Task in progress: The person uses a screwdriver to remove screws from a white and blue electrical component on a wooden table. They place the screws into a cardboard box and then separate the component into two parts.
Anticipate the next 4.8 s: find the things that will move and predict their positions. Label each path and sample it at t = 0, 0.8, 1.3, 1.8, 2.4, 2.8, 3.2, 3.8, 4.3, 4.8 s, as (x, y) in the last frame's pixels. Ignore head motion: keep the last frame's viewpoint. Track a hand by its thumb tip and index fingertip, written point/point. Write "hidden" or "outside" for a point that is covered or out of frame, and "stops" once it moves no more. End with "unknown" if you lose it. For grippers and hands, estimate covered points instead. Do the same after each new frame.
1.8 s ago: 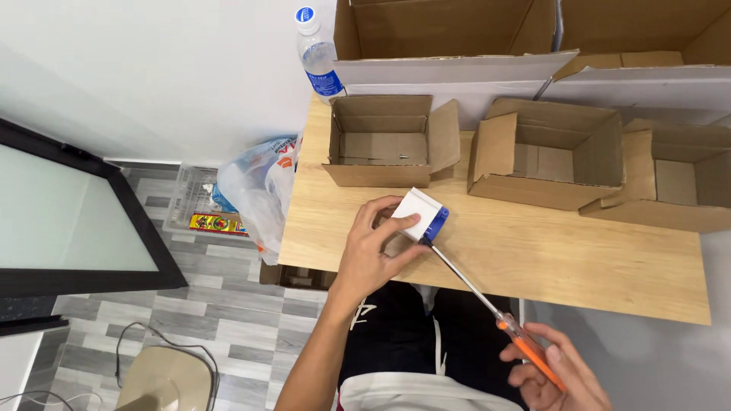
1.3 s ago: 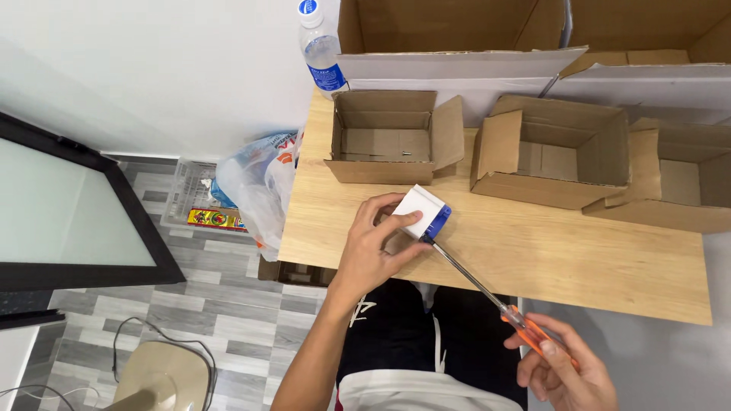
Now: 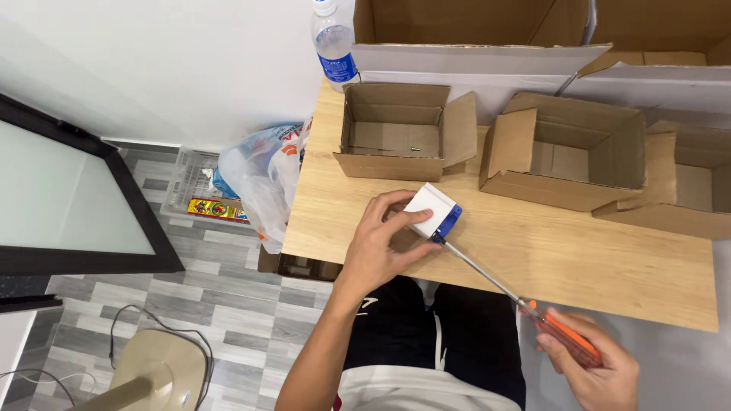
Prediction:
right hand: (541, 342)/(552, 313) (552, 333)/(549, 311) (546, 344)/(553, 321) (555, 334)/(550, 309) (574, 334)/(567, 294) (548, 338)/(551, 314) (544, 341)/(555, 327) (547, 342)/(553, 314) (558, 340)/(566, 303) (549, 339)/(560, 313)

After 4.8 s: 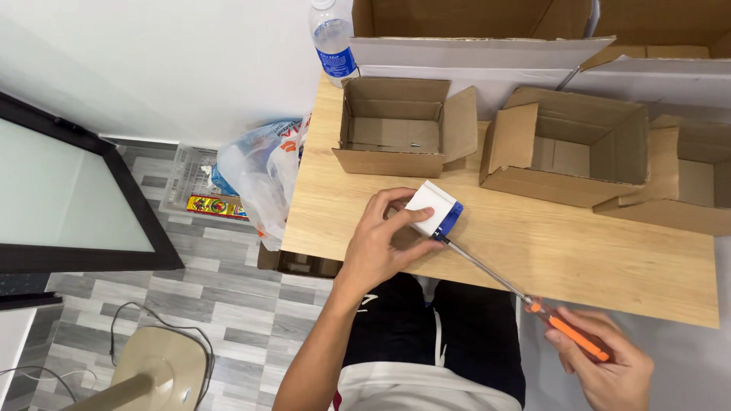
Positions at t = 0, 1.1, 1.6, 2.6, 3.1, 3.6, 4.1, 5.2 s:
right hand: (549, 336)/(561, 310) (543, 335)/(557, 330) (555, 325)/(551, 312) (562, 334)/(571, 313) (589, 331)/(558, 310) (550, 341)/(562, 323) (573, 325)/(562, 314) (554, 333)/(563, 316)

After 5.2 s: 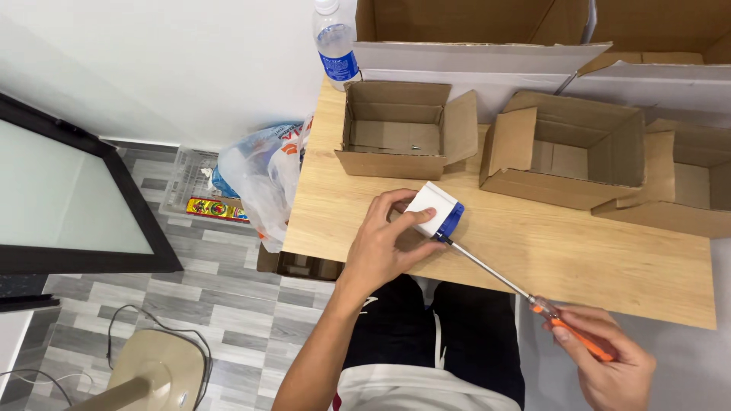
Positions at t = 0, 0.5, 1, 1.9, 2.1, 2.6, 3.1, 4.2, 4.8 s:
orange-handled screwdriver: (535, 301) (531, 304) (535, 304) (534, 303) (535, 304) (536, 304) (539, 304) (567, 305) (555, 301)
small metal screw: (442, 237) (442, 237) (441, 236) (444, 235) (443, 236) hidden hidden (427, 220) (448, 121)
left hand: (443, 248)/(433, 213) (443, 248)/(432, 212) (437, 242)/(432, 212) (442, 232)/(434, 217) (442, 234)/(429, 220) (435, 234)/(444, 235) (441, 233)/(445, 234) (416, 214)/(418, 209) (377, 131)/(367, 120)
right hand: (554, 334)/(563, 317) (570, 322)/(553, 310) (551, 337)/(562, 319) (554, 335)/(559, 310) (554, 337)/(561, 312) (568, 329)/(564, 308) (561, 343)/(572, 321) (589, 343)/(606, 340) (577, 337)/(587, 333)

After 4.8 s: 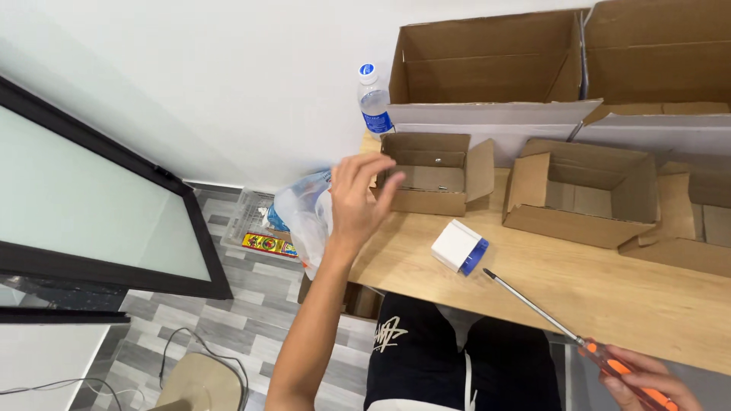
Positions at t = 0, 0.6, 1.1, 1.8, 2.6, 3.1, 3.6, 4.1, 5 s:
orange-handled screwdriver: (584, 342) (582, 343) (575, 345) (599, 342) (546, 349) (542, 350) (544, 353) (546, 355) (553, 361)
white and blue electrical component: (459, 248) (458, 249) (454, 253) (457, 240) (467, 236) (469, 236) (470, 237) stops
left hand: (401, 172)/(393, 163) (449, 266)/(455, 242) (446, 245)/(454, 232) (469, 265)/(449, 210) (478, 265)/(465, 217) (474, 265)/(465, 218) (476, 265)/(467, 220) (477, 270)/(471, 224) (474, 269)/(472, 224)
right hand: (610, 383)/(620, 378) (608, 384)/(620, 380) (612, 382)/(620, 373) (638, 385)/(614, 348) (560, 387)/(558, 350) (557, 387)/(554, 351) (567, 386)/(553, 348) (562, 391)/(558, 353) (579, 398)/(568, 363)

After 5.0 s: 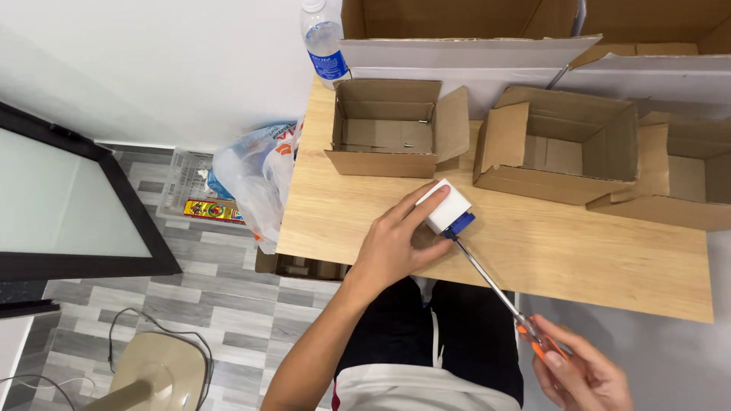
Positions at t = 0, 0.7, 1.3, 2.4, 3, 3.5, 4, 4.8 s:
orange-handled screwdriver: (521, 321) (519, 317) (521, 316) (520, 315) (527, 315) (530, 314) (539, 314) (545, 311)
right hand: (546, 355)/(534, 321) (552, 350)/(536, 313) (527, 344)/(537, 321) (548, 339)/(526, 309) (531, 336)/(551, 324) (554, 343)/(544, 318) (540, 336)/(573, 312) (552, 341)/(579, 321)

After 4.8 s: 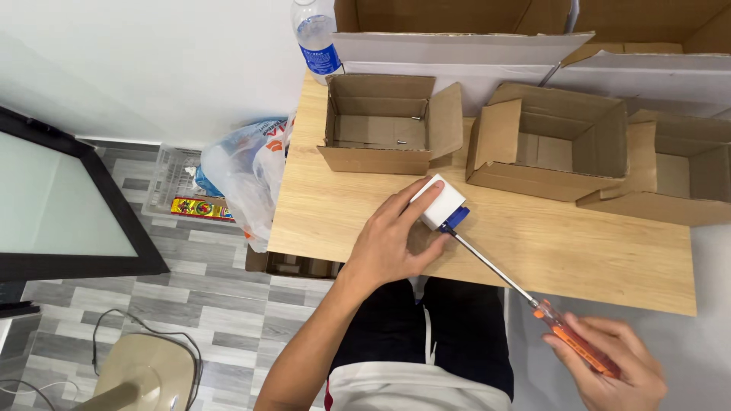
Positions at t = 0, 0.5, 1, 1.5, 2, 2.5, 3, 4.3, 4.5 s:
right hand: (544, 335)/(570, 315) (554, 341)/(557, 312) (583, 332)/(561, 309) (552, 334)/(569, 319) (574, 334)/(560, 317) (554, 339)/(572, 328) (573, 337)/(568, 313) (556, 335)/(574, 322) (561, 337)/(589, 301)

